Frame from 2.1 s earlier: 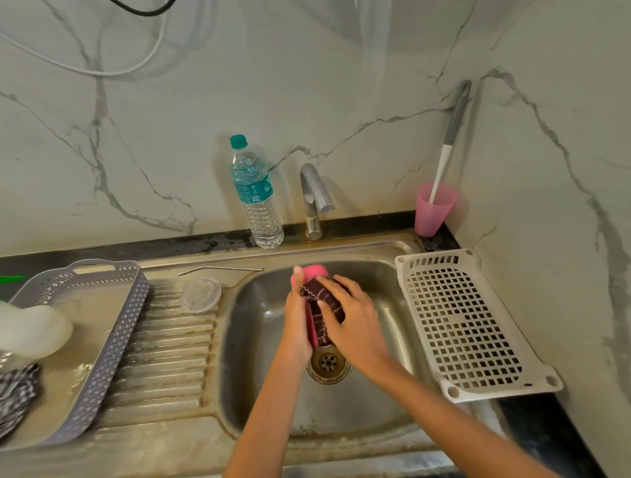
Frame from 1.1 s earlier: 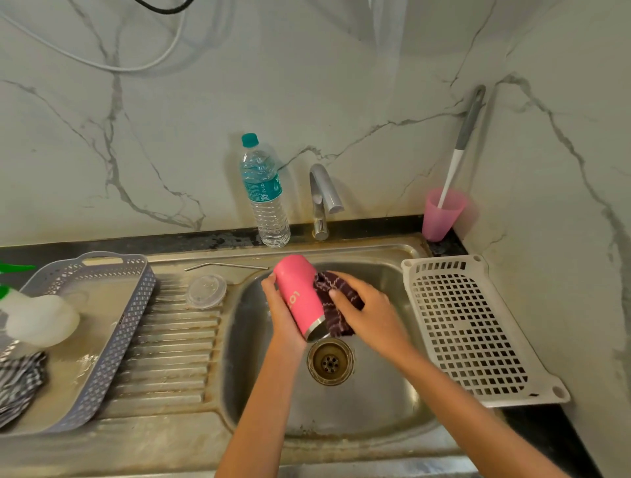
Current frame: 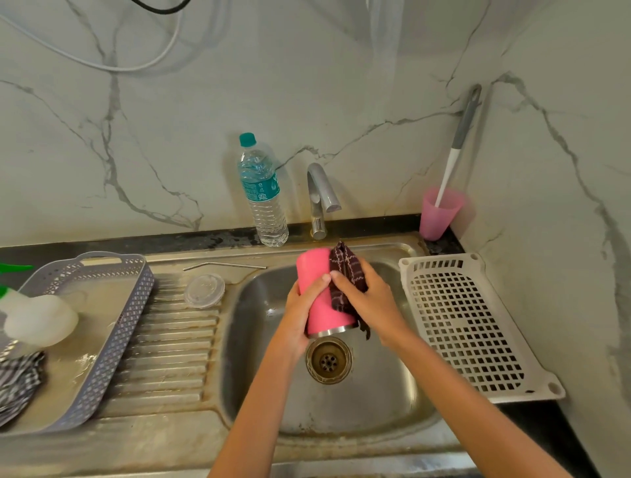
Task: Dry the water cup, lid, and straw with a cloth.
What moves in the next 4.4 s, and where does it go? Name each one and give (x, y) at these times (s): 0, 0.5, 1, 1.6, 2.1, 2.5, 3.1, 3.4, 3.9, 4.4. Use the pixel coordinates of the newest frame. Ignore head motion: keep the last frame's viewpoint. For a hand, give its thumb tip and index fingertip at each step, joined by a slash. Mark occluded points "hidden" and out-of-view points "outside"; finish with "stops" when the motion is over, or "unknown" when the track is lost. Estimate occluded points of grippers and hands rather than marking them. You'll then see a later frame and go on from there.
pink metal tumbler: (323, 293) (333, 301) (339, 300) (304, 288) (307, 294) (291, 294) (169, 320) stops
maroon checked cloth: (348, 281) (349, 267) (340, 262) (334, 290) (345, 300) (330, 294) (308, 322) (311, 318) (324, 316) (320, 303)
clear round plastic lid: (204, 291) (204, 291) (204, 291) (204, 291) (204, 291) (204, 291) (204, 291) (204, 291) (232, 290) (259, 289)
left hand: (332, 279)/(324, 274) (356, 320)/(334, 264) (361, 315)/(339, 268) (315, 273)/(301, 265) (311, 277)/(312, 279) (298, 276)/(277, 267) (198, 318)/(137, 306) (196, 316)/(123, 310) (234, 274)/(193, 261) (254, 262)/(259, 273)
right hand: (333, 271)/(342, 252) (337, 255)/(334, 242) (342, 265)/(342, 245) (330, 281)/(327, 260) (338, 288)/(333, 273) (318, 279)/(316, 269) (295, 304)/(297, 294) (299, 296)/(305, 287) (315, 295)/(318, 286) (308, 291)/(313, 280)

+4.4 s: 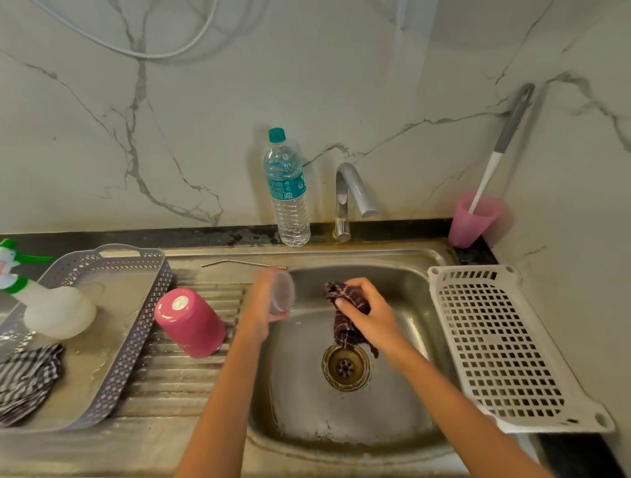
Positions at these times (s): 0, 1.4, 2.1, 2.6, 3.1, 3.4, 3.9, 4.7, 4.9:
maroon checked cloth: (348, 313) (321, 304) (334, 327) (348, 306) (345, 297) (331, 293) (325, 302) (323, 314) (312, 314)
clear round plastic lid: (281, 292) (310, 309) (315, 282) (310, 297) (315, 302) (319, 305) (326, 317) (301, 292) (304, 294)
left hand: (278, 264)/(281, 275) (313, 280)/(333, 288) (312, 264)/(329, 261) (303, 269)/(326, 281) (311, 278)/(317, 286) (307, 283)/(326, 290) (312, 295)/(330, 293) (286, 289)/(312, 286) (293, 293)/(314, 293)
right hand: (336, 300)/(341, 288) (329, 332)/(312, 318) (315, 300)/(310, 293) (345, 282)/(345, 272) (343, 286)/(346, 270) (332, 301)/(330, 279) (333, 305)/(315, 290) (319, 311)/(318, 300) (318, 328)/(307, 304)

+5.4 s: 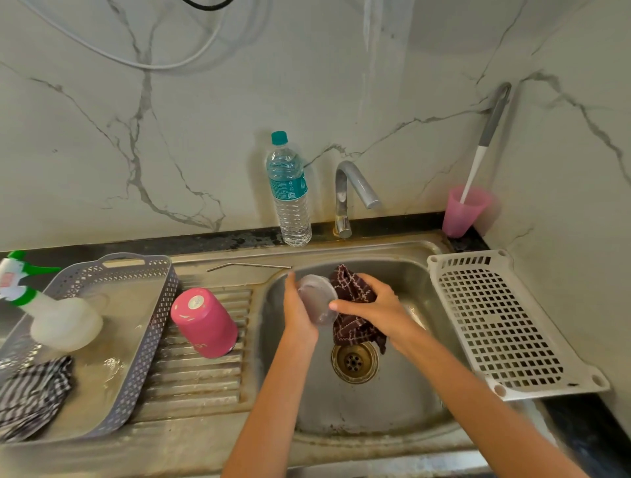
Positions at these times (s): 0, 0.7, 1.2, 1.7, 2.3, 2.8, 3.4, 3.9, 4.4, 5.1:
maroon checked cloth: (355, 307) (339, 276) (341, 282) (337, 304) (329, 312) (323, 288) (333, 296) (331, 293) (339, 291) (360, 270)
clear round plastic lid: (317, 298) (327, 298) (319, 293) (308, 285) (311, 293) hidden hidden (229, 281) stops
bent metal straw: (248, 264) (248, 264) (248, 264) (248, 264) (248, 264) (248, 264) (248, 264) (247, 257) (238, 227) (330, 268)
left hand: (298, 271)/(311, 281) (316, 270)/(336, 276) (311, 269)/(327, 272) (295, 267)/(306, 263) (313, 265)/(329, 268) (296, 256)/(282, 254) (253, 260)/(226, 265) (271, 282)/(272, 274) (265, 245)/(276, 230) (327, 278)/(328, 272)
right hand: (330, 303)/(344, 279) (337, 275)/(330, 256) (333, 266)/(327, 249) (329, 285)/(331, 289) (313, 305)/(311, 299) (335, 297)/(323, 280) (328, 294)/(328, 279) (326, 290)/(327, 276) (334, 289)/(336, 272) (360, 263)/(364, 250)

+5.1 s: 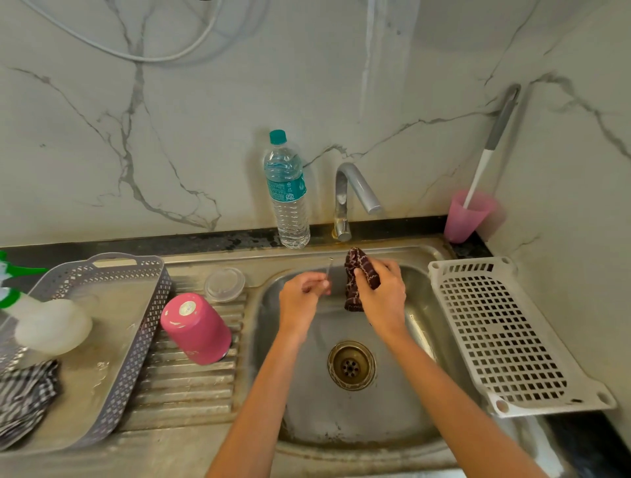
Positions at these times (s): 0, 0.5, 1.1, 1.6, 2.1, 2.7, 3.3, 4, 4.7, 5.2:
maroon checked cloth: (359, 277) (336, 292) (344, 344) (345, 290) (365, 279) (358, 300) (357, 303) (403, 339) (396, 337) (396, 328)
bent metal straw: (328, 276) (313, 274) (292, 287) (329, 312) (312, 265) (211, 260) (219, 271) stops
left hand: (324, 284)/(326, 278) (318, 288)/(317, 280) (283, 257)/(284, 252) (322, 275)/(323, 270) (298, 278)/(307, 270) (242, 255)/(252, 248) (325, 257)/(321, 263) (378, 315)/(366, 285) (385, 299)/(378, 286) (396, 334)/(371, 292)
right hand: (359, 269)/(364, 255) (324, 288)/(332, 272) (335, 354)/(337, 324) (326, 284)/(343, 268) (356, 264)/(372, 258) (349, 293)/(360, 287) (365, 284)/(364, 280) (373, 301)/(371, 292) (439, 275)/(398, 296) (399, 335)/(395, 291)

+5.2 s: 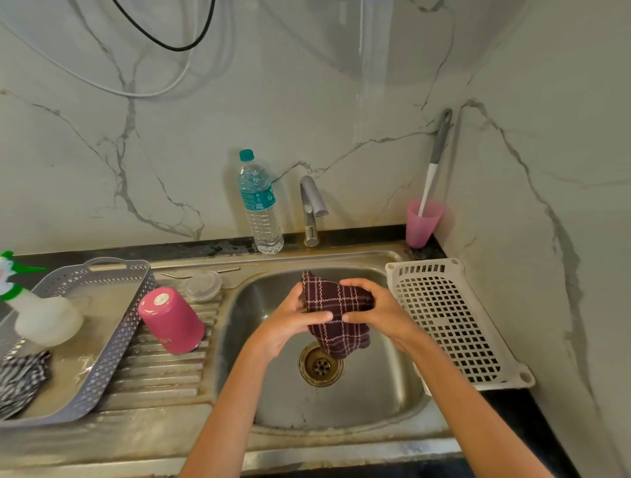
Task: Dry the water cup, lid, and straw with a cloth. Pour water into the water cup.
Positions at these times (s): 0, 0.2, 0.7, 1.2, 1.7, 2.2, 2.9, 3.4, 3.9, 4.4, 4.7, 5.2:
maroon checked cloth: (336, 313) (340, 310) (383, 298) (434, 291) (429, 291) (439, 294) stops
clear water bottle with teal label: (258, 203) (258, 203) (258, 203) (258, 203) (258, 203) (258, 203) (262, 225) (273, 288) (267, 302) (250, 297) (246, 277) (243, 270)
teal bottle cap: (246, 155) (246, 155) (246, 155) (246, 155) (246, 155) (246, 155) (252, 178) (262, 232) (258, 249) (274, 236) (281, 238) (280, 243)
left hand: (337, 318)/(322, 285) (334, 319)/(310, 280) (365, 277)/(358, 276) (424, 291)/(412, 272) (405, 289)/(409, 278) (274, 242)/(242, 234) (282, 236)/(258, 219) (291, 306)/(270, 277) (288, 321)/(265, 286) (274, 313)/(251, 286) (266, 294)/(246, 268) (262, 284)/(242, 264)
right hand: (341, 320)/(340, 284) (345, 309)/(348, 287) (388, 272)/(400, 265) (451, 286)/(459, 258) (448, 291)/(442, 279) (313, 254)/(304, 248) (288, 220)/(282, 210) (258, 243)/(258, 228) (265, 258)/(247, 252) (269, 243)/(274, 231) (279, 245)/(278, 234) (283, 246)/(285, 231)

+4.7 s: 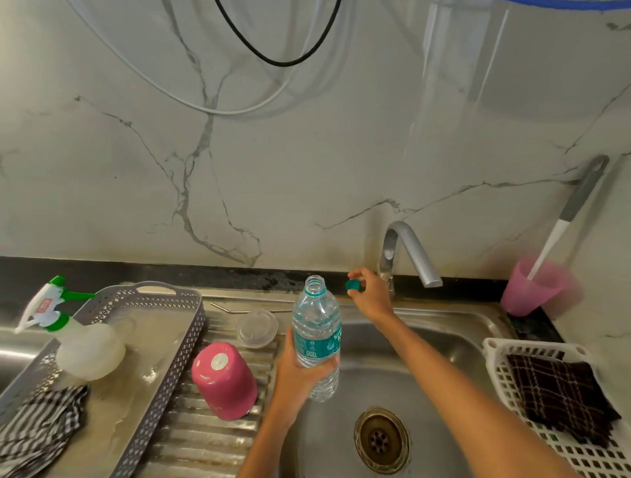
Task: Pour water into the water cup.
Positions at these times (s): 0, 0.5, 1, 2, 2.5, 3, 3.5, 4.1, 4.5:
pink metal tumbler: (225, 380) (225, 380) (225, 380) (215, 378) (321, 374) (344, 371) (346, 384) (357, 389) (357, 389)
clear water bottle with teal label: (317, 340) (311, 327) (332, 354) (378, 405) (423, 381) (452, 345) (461, 338) (473, 330) (472, 329)
left hand: (338, 364)/(316, 325) (333, 348)/(307, 314) (347, 382)/(328, 335) (222, 379)/(231, 357) (338, 416)/(312, 336) (356, 409)/(336, 335) (359, 422)/(338, 348) (369, 430)/(357, 359) (372, 428)/(356, 358)
right hand: (349, 293)/(349, 279) (349, 290)/(353, 273) (310, 370)/(325, 318) (352, 400)/(379, 354) (393, 388)/(411, 340) (421, 362)/(426, 316) (432, 367)/(426, 318) (462, 372)/(438, 321) (464, 370)/(438, 320)

